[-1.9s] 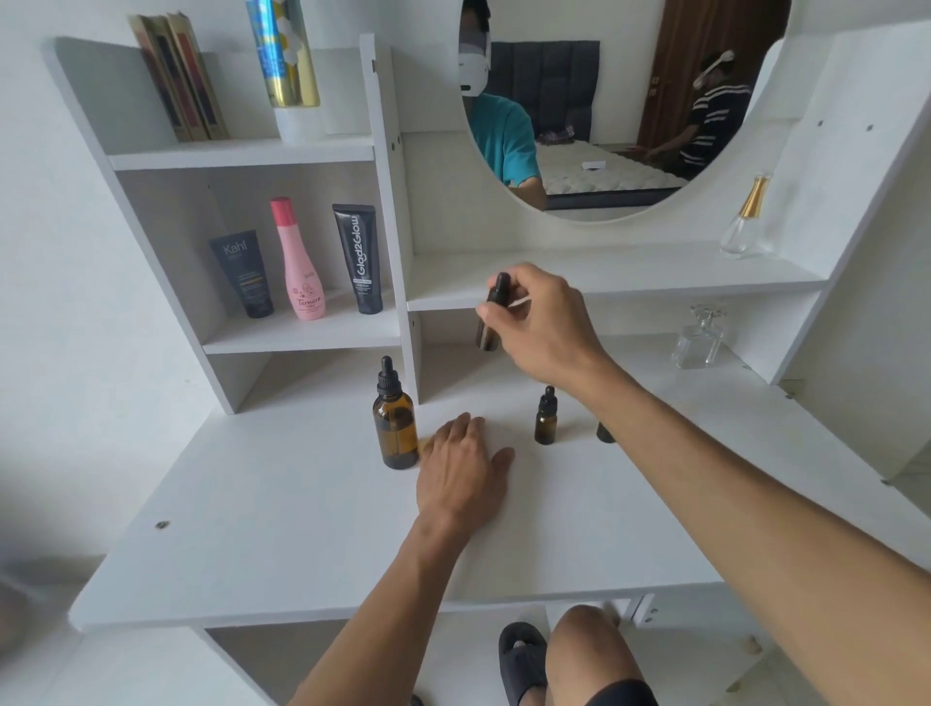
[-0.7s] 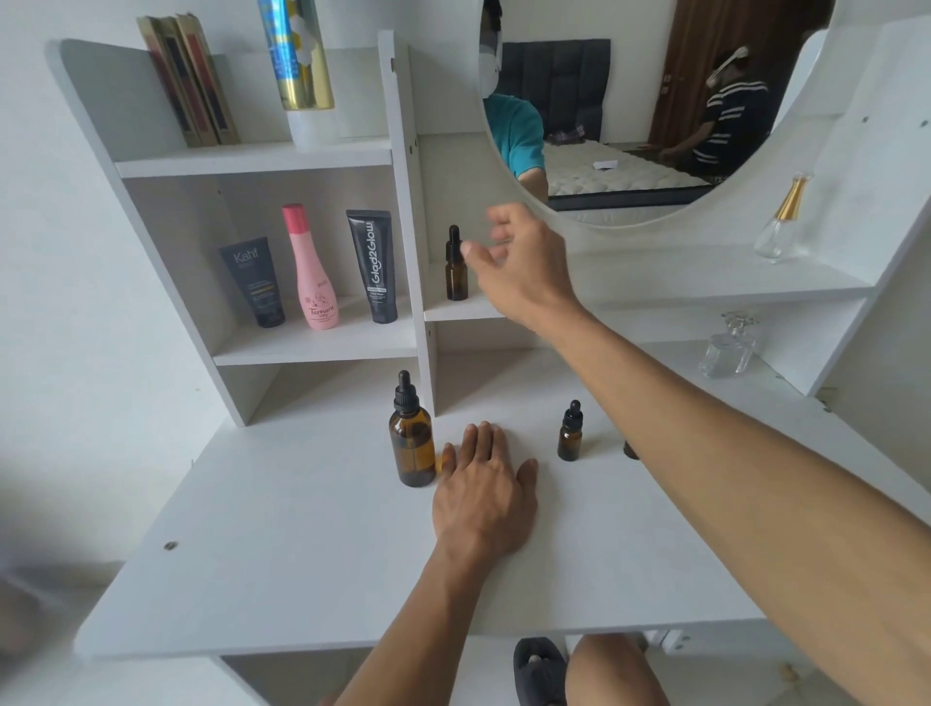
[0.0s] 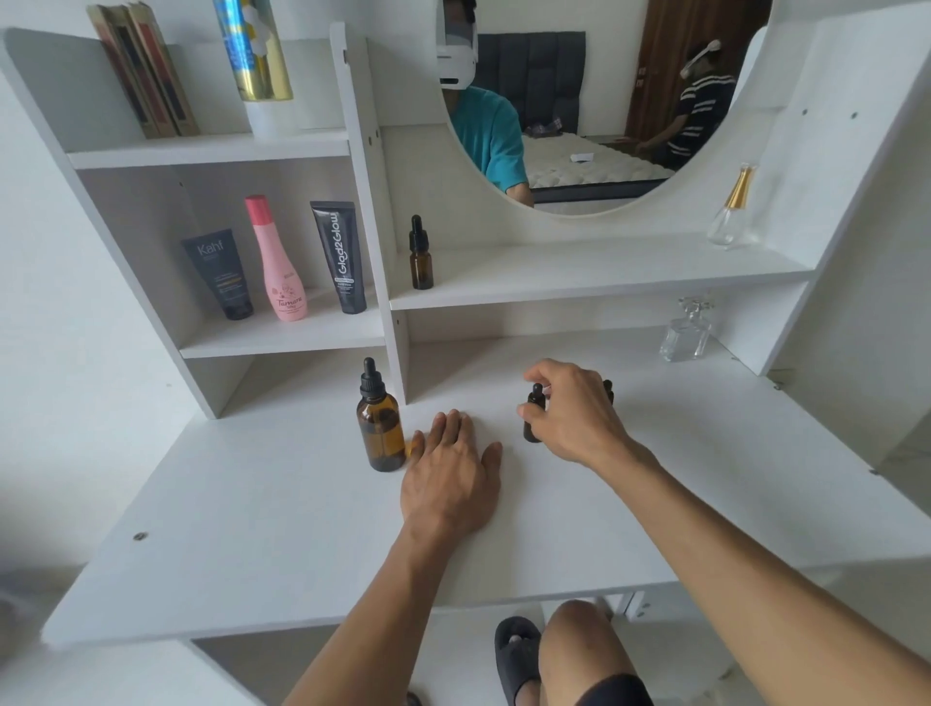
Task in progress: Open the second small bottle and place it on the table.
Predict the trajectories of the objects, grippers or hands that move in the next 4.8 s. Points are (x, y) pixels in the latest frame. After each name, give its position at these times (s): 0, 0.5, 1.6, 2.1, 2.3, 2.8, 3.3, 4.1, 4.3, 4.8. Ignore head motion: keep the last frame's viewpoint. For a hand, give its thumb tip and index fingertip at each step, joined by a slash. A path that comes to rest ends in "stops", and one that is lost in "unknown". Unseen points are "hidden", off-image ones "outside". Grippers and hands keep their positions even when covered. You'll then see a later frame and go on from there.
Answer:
small amber glass bottle: (532, 425) (503, 445) (476, 469) stops
small black dropper cap: (537, 396) (507, 414) (479, 444) (481, 441) (482, 442) (481, 435) (542, 373) (553, 448) (553, 447) hidden
left hand: (493, 439)/(461, 406) (506, 468)/(475, 427) (494, 476)/(481, 470) (495, 477)/(482, 472) (496, 478)/(479, 473) (494, 480)/(480, 476) (496, 478)/(481, 468) (494, 480)/(480, 471) (498, 480)/(481, 471) (434, 478)/(412, 471)
right hand: (524, 404)/(528, 375) (497, 426)/(496, 400) (472, 453)/(465, 433) (469, 457)/(466, 434) (461, 457)/(468, 437) (464, 452)/(464, 428) (518, 381)/(528, 370) (539, 454)/(542, 425) (535, 457)/(542, 422) (492, 412)/(497, 379)

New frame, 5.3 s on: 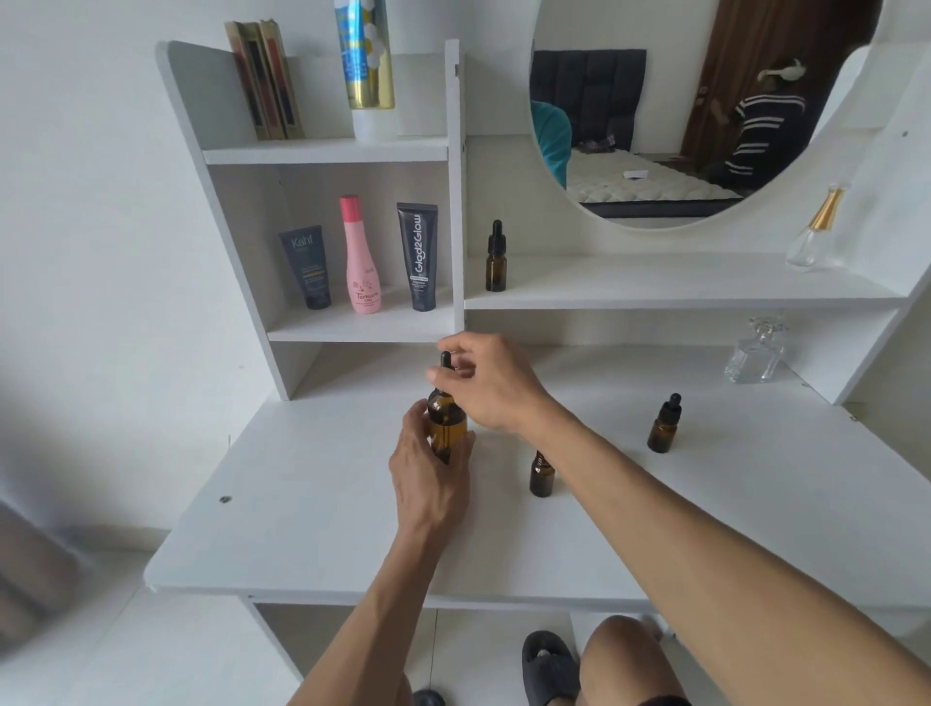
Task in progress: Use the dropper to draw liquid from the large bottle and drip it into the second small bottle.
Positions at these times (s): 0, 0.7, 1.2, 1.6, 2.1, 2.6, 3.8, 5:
long glass dropper with black cap: (445, 368) (446, 330) (444, 353) (445, 366) (450, 323) (463, 299) (576, 365) (559, 378)
right hand: (430, 370)/(439, 348) (429, 317)/(446, 314) (431, 331)/(442, 340) (431, 342)/(443, 352) (435, 299)/(446, 304) (453, 271)/(462, 278) (571, 338)/(575, 344) (549, 350)/(559, 365)

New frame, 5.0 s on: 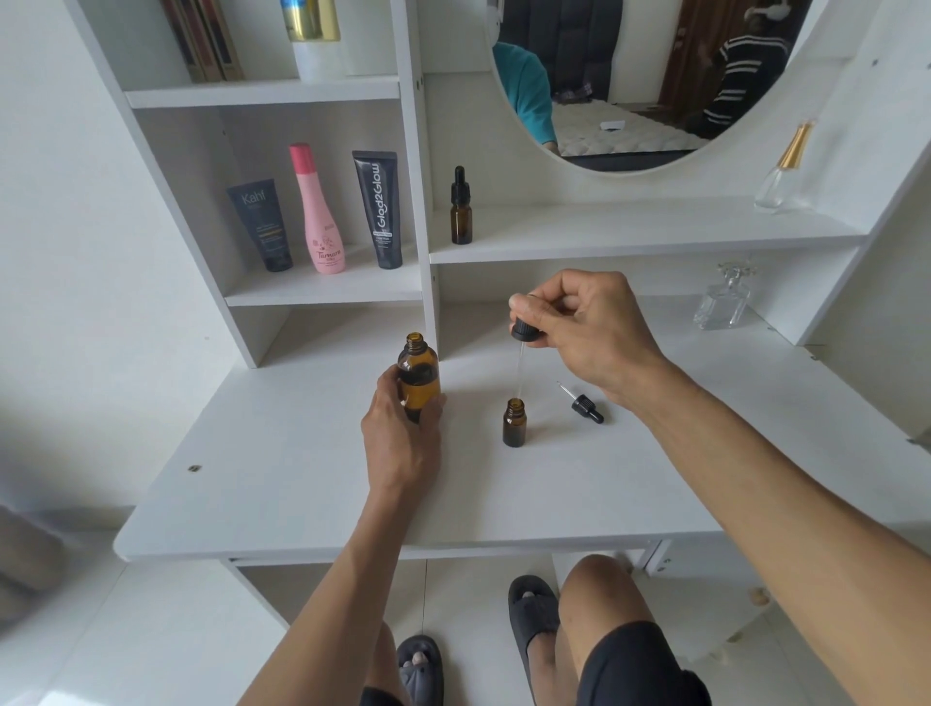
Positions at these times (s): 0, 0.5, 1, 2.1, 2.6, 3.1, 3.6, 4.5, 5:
long glass dropper with black cap: (525, 328) (520, 301) (425, 246) (409, 295) (412, 309) (412, 285) (420, 242) (551, 276) (543, 315)
right hand: (514, 299)/(525, 314) (509, 271)/(519, 282) (409, 214)/(415, 224) (385, 268)/(402, 281) (388, 281)/(405, 295) (389, 256)/(403, 268) (401, 206)/(415, 222) (542, 245)/(550, 262) (533, 283)/(541, 299)

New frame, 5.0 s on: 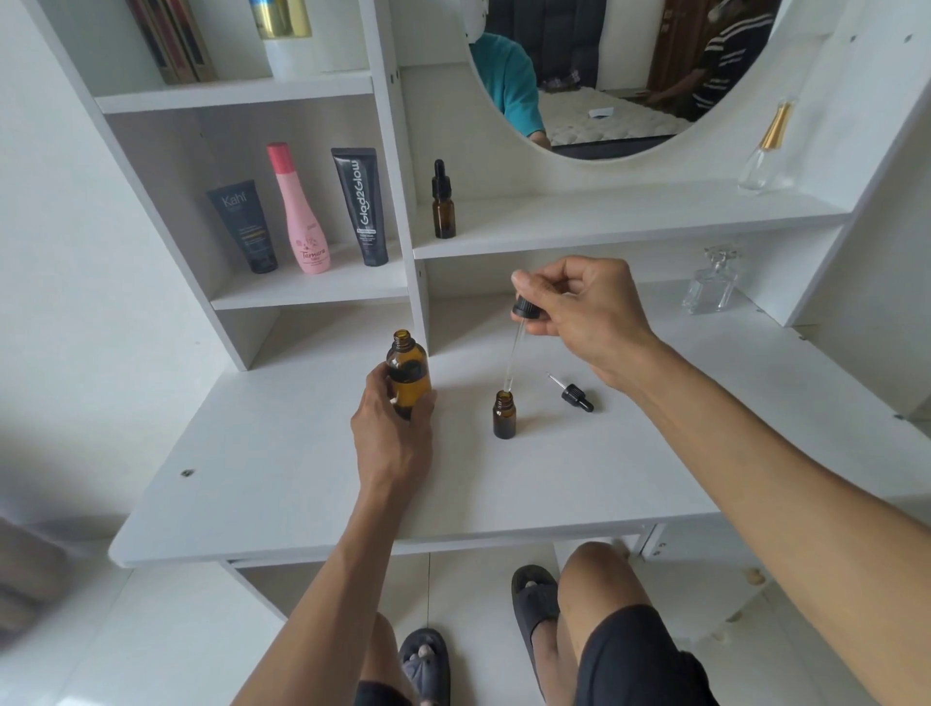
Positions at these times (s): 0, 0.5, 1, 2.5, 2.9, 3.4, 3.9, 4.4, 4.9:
long glass dropper with black cap: (527, 306) (516, 313) (514, 317) (490, 264) (407, 241) (391, 251) (391, 284) (401, 317) (401, 322)
right hand: (515, 274)/(524, 290) (501, 282)/(512, 297) (495, 287)/(510, 300) (474, 231)/(488, 241) (383, 206)/(398, 219) (363, 219)/(379, 229) (363, 256)/(383, 270) (378, 293)/(393, 304) (380, 295)/(391, 308)

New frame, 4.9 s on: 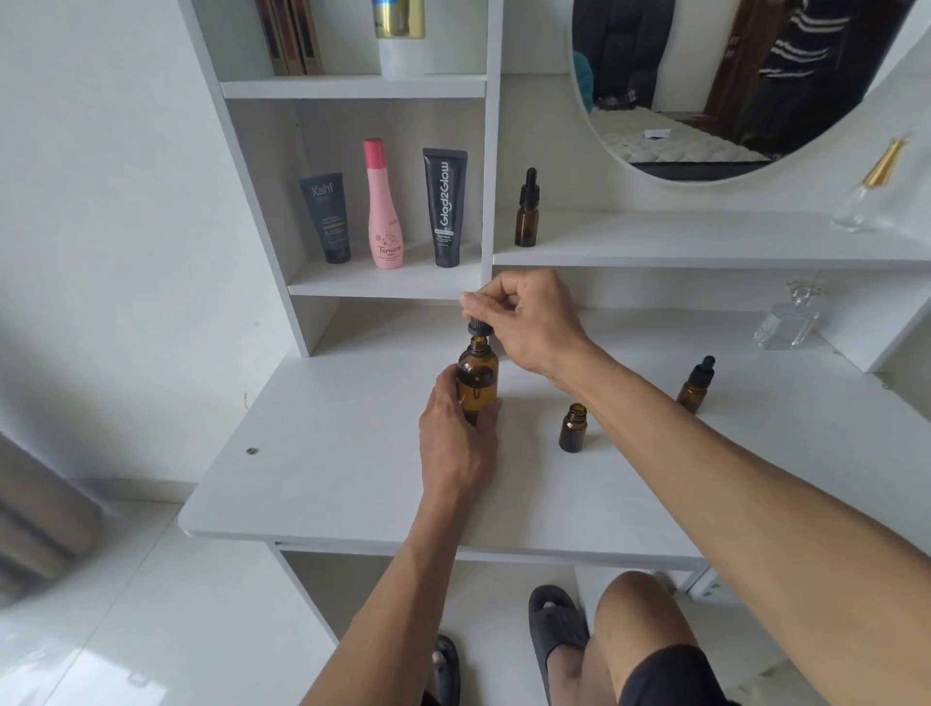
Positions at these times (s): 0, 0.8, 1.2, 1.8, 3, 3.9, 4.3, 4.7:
long glass dropper with black cap: (480, 326) (504, 264) (550, 243) (620, 307) (599, 339) (599, 335) (597, 306) (518, 245)
right hand: (463, 298)/(471, 312) (496, 227)/(499, 244) (550, 200)/(550, 220) (616, 269)/(617, 290) (588, 303)/(592, 322) (586, 297)/(596, 318) (589, 266)/(595, 289) (508, 201)/(516, 224)

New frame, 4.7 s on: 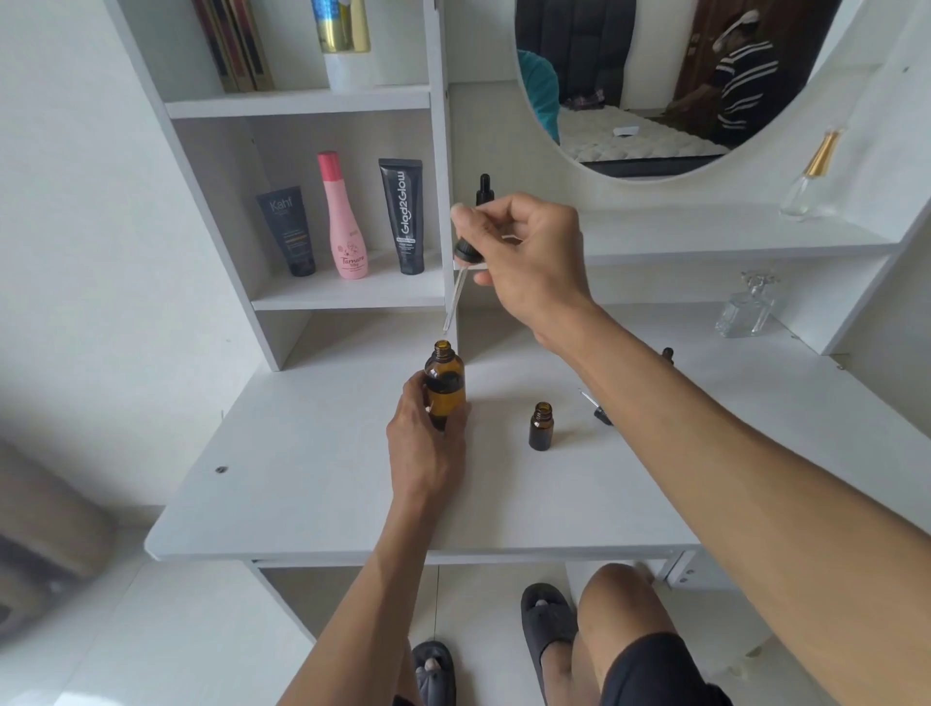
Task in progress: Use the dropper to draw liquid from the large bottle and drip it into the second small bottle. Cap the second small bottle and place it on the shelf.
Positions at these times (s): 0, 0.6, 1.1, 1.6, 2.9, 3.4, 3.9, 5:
small black dropper cap: (601, 413) hidden hidden hidden (601, 394) (583, 378) (550, 399) (546, 401)
long glass dropper with black cap: (468, 250) (438, 318) (443, 348) (441, 346) stops
left hand: (460, 401)/(437, 372) (459, 402)/(436, 372) (459, 402)/(436, 372) (459, 403)/(434, 371) (558, 436)/(539, 417) (556, 438)/(544, 431) stops
right hand: (454, 208)/(464, 229) (416, 293)/(432, 303) (418, 324)/(433, 331) (422, 320)/(450, 318) (579, 397)/(588, 379) (564, 390)/(556, 379) (545, 417)/(533, 395) (535, 421)/(528, 391)

